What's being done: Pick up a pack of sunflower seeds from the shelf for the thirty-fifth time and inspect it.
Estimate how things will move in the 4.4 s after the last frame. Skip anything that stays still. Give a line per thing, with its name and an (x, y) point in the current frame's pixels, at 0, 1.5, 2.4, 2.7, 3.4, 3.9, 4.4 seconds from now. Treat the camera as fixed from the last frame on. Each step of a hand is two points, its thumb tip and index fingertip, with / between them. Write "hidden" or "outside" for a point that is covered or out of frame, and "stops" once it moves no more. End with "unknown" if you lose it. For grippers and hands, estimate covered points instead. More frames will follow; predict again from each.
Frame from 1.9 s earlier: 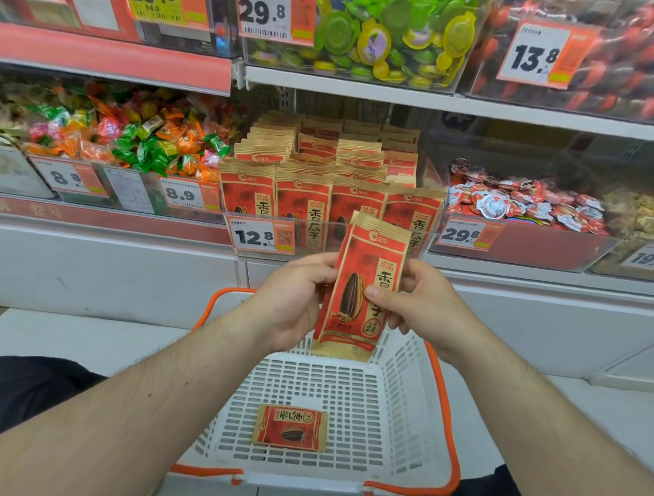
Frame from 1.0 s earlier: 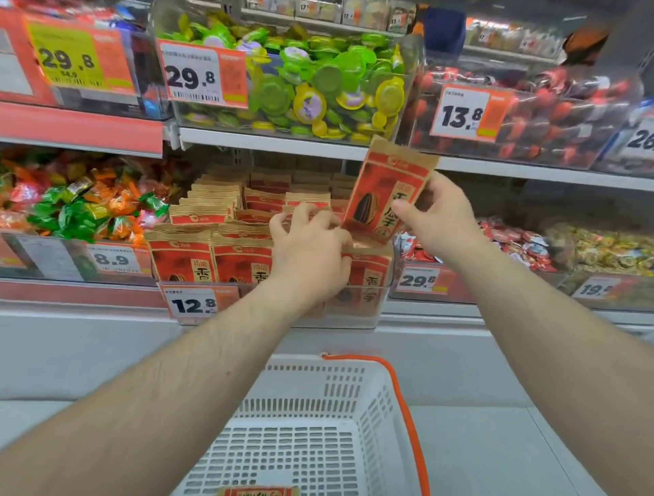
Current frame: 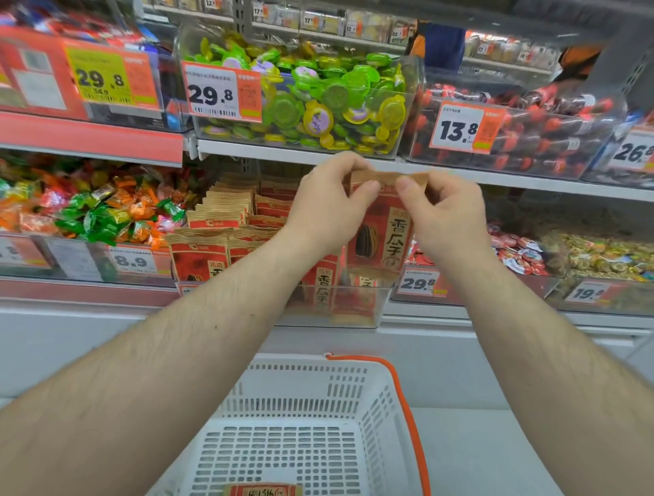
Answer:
red and tan sunflower seed pack: (381, 230) (306, 350) (304, 399) (307, 402) (297, 375) (298, 365) (304, 369)
left hand: (374, 182)/(373, 180) (290, 322)/(303, 324) (331, 404)/(328, 361) (322, 406)/(329, 361) (310, 373)/(306, 351) (275, 347)/(307, 334) (275, 350)/(312, 338)
right hand: (400, 175)/(395, 192) (319, 373)/(312, 372) (311, 355)/(316, 379) (316, 356)/(311, 379) (309, 426)/(325, 441) (307, 373)/(321, 381) (328, 342)/(320, 365)

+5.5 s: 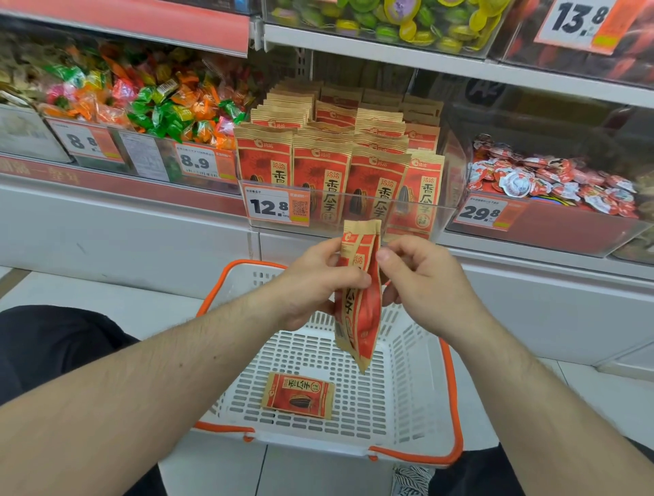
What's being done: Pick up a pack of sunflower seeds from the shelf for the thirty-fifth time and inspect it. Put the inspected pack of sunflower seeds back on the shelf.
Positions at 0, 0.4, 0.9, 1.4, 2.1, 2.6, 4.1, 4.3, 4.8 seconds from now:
red and tan sunflower seed pack: (359, 294) (359, 298) (348, 271) (368, 269) (455, 163) (475, 126) (411, 139) stops
clear plastic bin of seed packs: (345, 168) (345, 168) (345, 168) (345, 168) (345, 168) (345, 168) (344, 146) stops
left hand: (371, 283)/(375, 256) (357, 280)/(373, 254) (342, 246)/(344, 236) (358, 232)/(383, 238) (362, 170)/(377, 182) (344, 191)/(329, 219) (317, 169)/(316, 169) stops
right hand: (379, 249)/(373, 267) (378, 255)/(366, 276) (357, 318)/(369, 331) (353, 286)/(373, 250) (468, 160)/(479, 141) (487, 121)/(499, 110) (391, 189)/(404, 180) stops

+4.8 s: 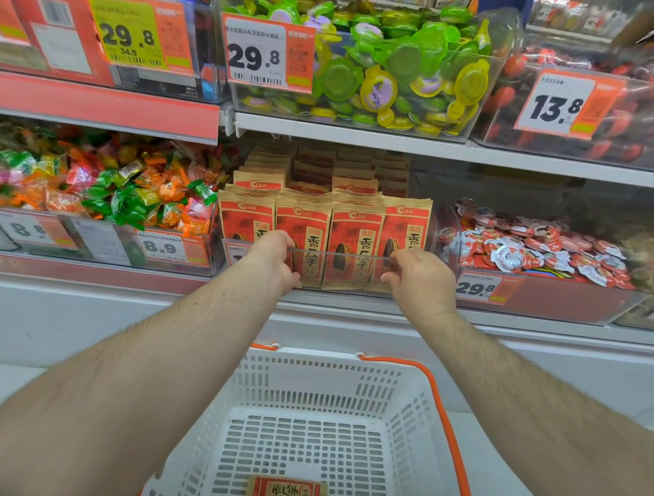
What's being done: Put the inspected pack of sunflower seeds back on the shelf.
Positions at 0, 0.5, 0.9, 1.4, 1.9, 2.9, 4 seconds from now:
left hand: (295, 252)/(295, 249) (294, 251)/(293, 245) (297, 240)/(295, 238) (297, 251)/(293, 246) (298, 245)/(297, 249) (346, 225)/(322, 200) (357, 217)/(348, 174)
right hand: (383, 268)/(393, 260) (387, 282)/(396, 266) (391, 267)/(400, 255) (384, 276)/(393, 268) (381, 265)/(391, 258) (413, 218)/(419, 193) (388, 247)/(399, 178)

